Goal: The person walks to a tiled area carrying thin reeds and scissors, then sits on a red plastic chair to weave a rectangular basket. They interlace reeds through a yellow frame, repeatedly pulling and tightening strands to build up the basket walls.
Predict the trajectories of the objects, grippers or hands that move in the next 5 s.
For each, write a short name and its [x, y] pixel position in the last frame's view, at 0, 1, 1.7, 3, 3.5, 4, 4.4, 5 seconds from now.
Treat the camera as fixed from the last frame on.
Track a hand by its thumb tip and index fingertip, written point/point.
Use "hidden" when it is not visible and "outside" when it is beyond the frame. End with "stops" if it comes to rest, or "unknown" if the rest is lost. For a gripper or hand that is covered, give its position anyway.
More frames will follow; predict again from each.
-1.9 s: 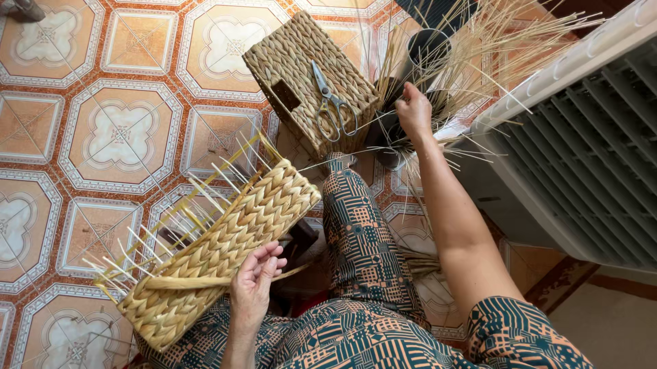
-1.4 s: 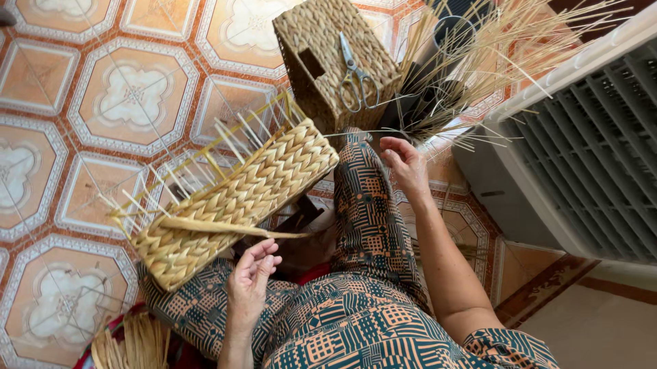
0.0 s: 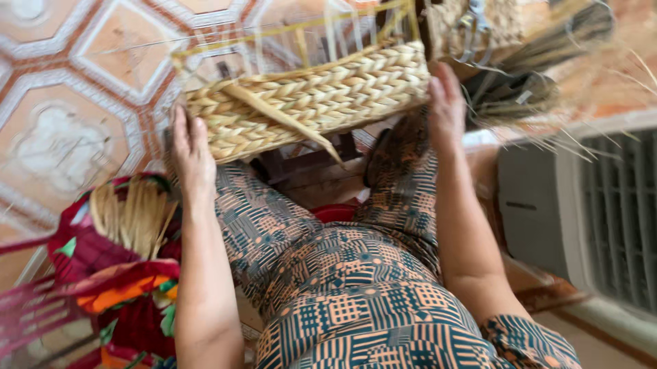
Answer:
partly woven basket with yellow frame: [303, 94] [349, 132] [351, 118] [321, 136] stops
long flat dried reed strand: hidden hidden hidden [314, 204] [378, 192] [457, 179] [350, 197] [349, 199]
left hand: [198, 122]/[181, 104] [232, 183]/[220, 165] [136, 226]/[131, 225] [301, 212]/[303, 210] [296, 210]/[295, 197] [261, 135]/[255, 127] [258, 141]/[250, 140] [254, 154]/[247, 152]
right hand: [433, 79]/[441, 61] [438, 148]/[450, 126] [441, 148]/[448, 123] [378, 172]/[365, 155] unknown

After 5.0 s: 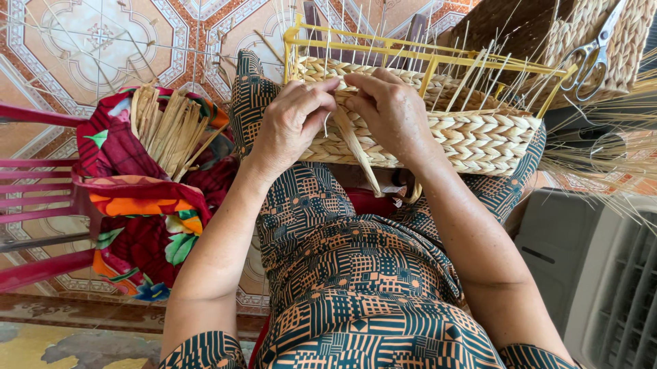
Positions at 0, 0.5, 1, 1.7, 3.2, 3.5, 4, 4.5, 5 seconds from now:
long flat dried reed strand: [415, 191] [348, 117] [358, 121] [383, 132] [362, 149] [361, 148] [406, 116] [480, 68] [450, 90]
left hand: [331, 110]/[328, 105] [340, 95]/[334, 89] [347, 89]/[339, 84] [350, 89]/[344, 88] [363, 89]/[371, 89] [352, 81]/[348, 68] [363, 89]/[365, 87] [364, 93]/[356, 85] [362, 91]/[366, 83]
right hand: [350, 102]/[348, 80] [344, 103]/[353, 93] [371, 136]/[375, 125] [388, 111]/[382, 101] [502, 150]/[507, 152] [432, 155]/[451, 127] [419, 136]/[420, 118] [394, 115]/[391, 96] [387, 116]/[385, 106]

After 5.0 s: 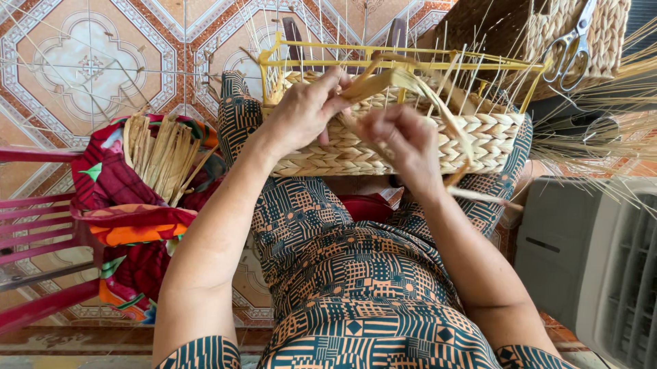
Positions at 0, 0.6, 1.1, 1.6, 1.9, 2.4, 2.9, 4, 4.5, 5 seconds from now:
long flat dried reed strand: [431, 94] [400, 122] [441, 155] [398, 120] [472, 164] [409, 155] [427, 164] [437, 118] [471, 110] [473, 93]
left hand: [345, 102]/[349, 94] [354, 99]/[358, 104] [357, 101]/[352, 91] [368, 105]/[362, 103] [353, 108]/[360, 103] [360, 101]/[359, 103] [369, 107]/[376, 107] [382, 114]/[378, 117] [370, 111]/[369, 102] [380, 99]/[388, 99]
right hand: [371, 126]/[368, 116] [402, 130]/[418, 125] [375, 173]/[383, 158] [415, 114]/[417, 100] [378, 113]/[383, 86] [418, 115]/[415, 83] [444, 133]/[445, 130] [465, 125]/[453, 105] [393, 107]/[392, 91] [405, 123]/[411, 107]

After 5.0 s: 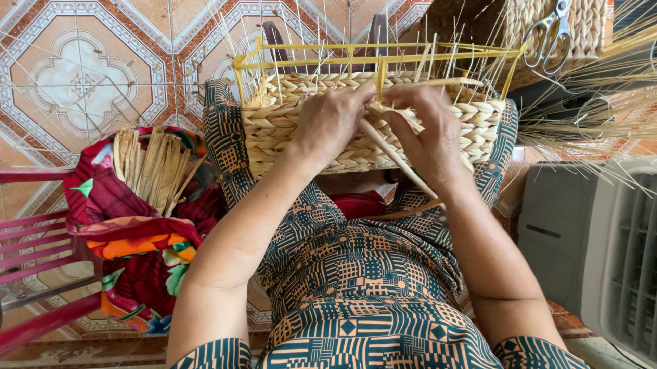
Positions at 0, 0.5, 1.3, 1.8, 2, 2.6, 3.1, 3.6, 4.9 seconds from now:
long flat dried reed strand: [452, 84] [454, 140] [446, 131] [418, 196] [468, 111] [550, 134] [472, 142] [419, 213] [402, 178]
left hand: [362, 97]/[371, 96] [363, 96]/[368, 100] [369, 110]/[372, 105] [368, 101]/[361, 103] [374, 104]/[366, 103] [373, 100]/[367, 98] [367, 105]/[360, 104] [367, 110]/[357, 111] [358, 101]/[362, 100]
right hand: [386, 118]/[391, 102] [413, 130]/[432, 129] [431, 136]/[429, 122] [431, 143]/[438, 122] [480, 139]/[496, 108] [596, 146]/[609, 129] [409, 142]/[414, 103] [405, 161]/[405, 150] [396, 79]/[390, 75]

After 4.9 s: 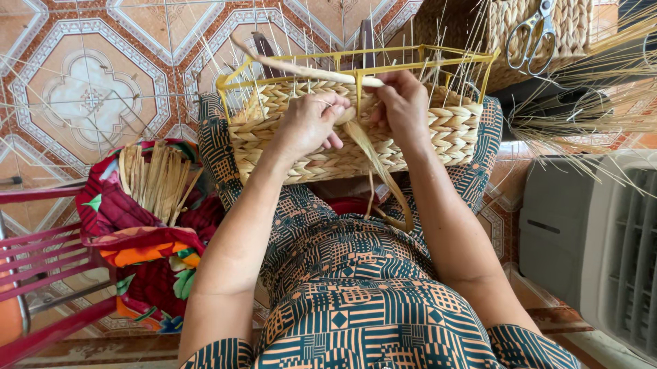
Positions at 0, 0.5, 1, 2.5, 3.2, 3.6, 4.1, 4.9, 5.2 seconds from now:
long flat dried reed strand: [390, 182] [392, 188] [389, 182] [383, 178] [460, 107] [509, 109] [463, 85] [424, 130] [443, 139]
left hand: [344, 110]/[348, 109] [345, 113]/[349, 110] [251, 120]/[246, 117] [351, 118]/[361, 114] [362, 111]/[364, 110] [359, 119]/[363, 114] [364, 116]/[365, 111] [373, 117]/[379, 112] [372, 118]/[377, 113]
right hand: [380, 87]/[376, 82] [387, 107]/[383, 102] [409, 104]/[400, 104] [417, 164]/[408, 160] [394, 177]/[387, 165] [429, 107]/[421, 99] [402, 131]/[395, 127] [417, 131]/[430, 122] [404, 168]/[393, 162]

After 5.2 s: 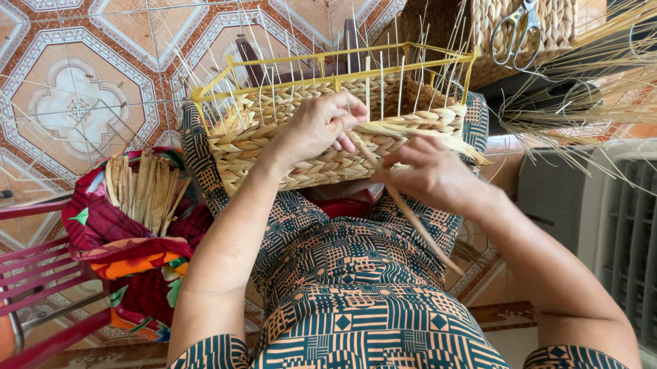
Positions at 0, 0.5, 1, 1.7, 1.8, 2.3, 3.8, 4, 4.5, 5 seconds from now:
long flat dried reed strand: [431, 138] [453, 162] [423, 177] [420, 141] [417, 135] [437, 132] [442, 218] [448, 198] [452, 177] [463, 169]
left hand: [358, 120]/[363, 115] [358, 122]/[358, 120] [371, 122]/[374, 119] [366, 123]/[370, 114] [376, 131]/[379, 127] [370, 120]/[373, 116] [392, 113]/[386, 117] [385, 109]/[382, 109] [393, 108]/[398, 109] [381, 102]/[375, 100]
right hand: [391, 170]/[380, 165] [367, 117]/[365, 106] [426, 125]/[438, 106] [399, 146]/[399, 130] [407, 136]/[405, 125] [391, 99]/[394, 85] [416, 131]/[415, 119] [399, 110]/[401, 107] [436, 118]/[446, 94] [453, 124]/[462, 113]

